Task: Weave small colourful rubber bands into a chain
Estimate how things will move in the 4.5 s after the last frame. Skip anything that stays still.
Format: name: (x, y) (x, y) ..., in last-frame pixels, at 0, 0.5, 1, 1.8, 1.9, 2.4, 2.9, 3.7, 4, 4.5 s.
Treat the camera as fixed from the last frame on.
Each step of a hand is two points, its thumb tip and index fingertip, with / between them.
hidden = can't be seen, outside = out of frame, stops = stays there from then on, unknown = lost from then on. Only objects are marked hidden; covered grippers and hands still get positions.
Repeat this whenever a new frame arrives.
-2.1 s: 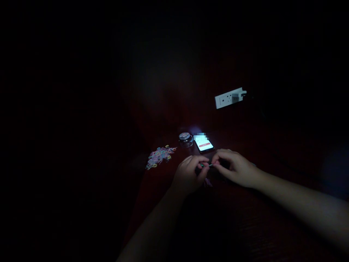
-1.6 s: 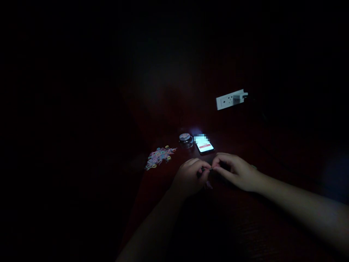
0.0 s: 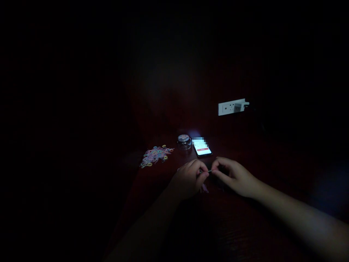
pale green rubber band: (210, 171) (238, 166) (242, 168) hidden hidden hidden hidden hidden hidden hidden
left hand: (207, 174)/(207, 173) (204, 176)/(203, 177) (204, 175)/(200, 179) (205, 176)/(201, 180) (205, 176)/(201, 180) (205, 176)/(201, 180) (205, 178)/(201, 180) (197, 171)/(193, 175) (162, 158)/(165, 159) (163, 166)/(165, 162)
right hand: (213, 171)/(214, 174) (240, 164)/(242, 166) (246, 171)/(248, 172) (252, 180)/(236, 165) (255, 186)/(233, 166) (252, 183)/(239, 175) (248, 184)/(240, 178) (256, 185)/(240, 172) (247, 166)/(241, 163) (239, 161)/(238, 162)

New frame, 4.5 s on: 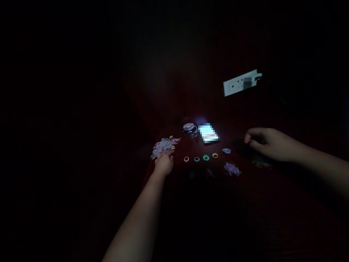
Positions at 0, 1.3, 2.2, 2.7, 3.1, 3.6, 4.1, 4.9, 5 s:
blue rubber band: hidden (176, 153) (180, 151) (189, 147) (204, 155) (208, 157) (208, 159) stops
left hand: (171, 156)/(173, 151) (173, 150)/(174, 150) (179, 149)/(179, 147) (187, 150)/(187, 149) (204, 156)/(204, 155) (206, 159)/(206, 158) stops
right hand: (248, 143)/(247, 144) (244, 144)/(245, 146) (243, 146)/(243, 148) (240, 145)/(237, 144) (207, 157)/(204, 155) (211, 158)/(210, 161) (213, 160)/(212, 161) stops

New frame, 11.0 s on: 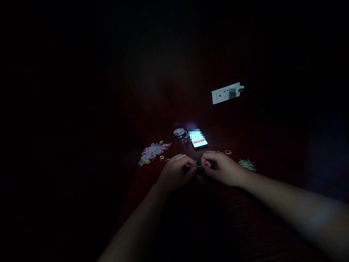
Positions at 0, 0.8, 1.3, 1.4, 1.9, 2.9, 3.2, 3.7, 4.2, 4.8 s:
blue rubber band: (199, 167) (183, 178) (181, 179) (182, 180) hidden hidden hidden hidden hidden hidden
light yellow-green rubber band: hidden hidden hidden hidden hidden hidden hidden (169, 159) (170, 160) (176, 154)
left hand: (195, 168)/(195, 167) (182, 175)/(185, 174) (178, 178)/(182, 177) (179, 178)/(182, 178) (159, 161)/(161, 154) (163, 161)/(166, 159) (161, 161)/(164, 158) (166, 160)/(166, 159) (166, 161)/(166, 160) (173, 156)/(173, 156)
right hand: (207, 167)/(208, 169) (208, 168)/(203, 168) (207, 166)/(204, 167) stops

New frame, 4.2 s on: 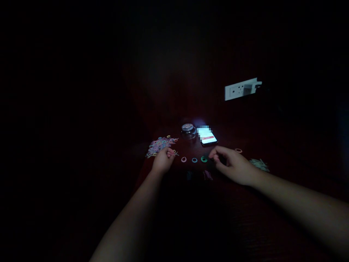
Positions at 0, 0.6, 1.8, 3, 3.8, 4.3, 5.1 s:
light yellow-green rubber band: (177, 154) (185, 149) (208, 159) stops
left hand: (174, 155)/(173, 154) (181, 150)/(181, 150) (205, 160)/(204, 158) stops

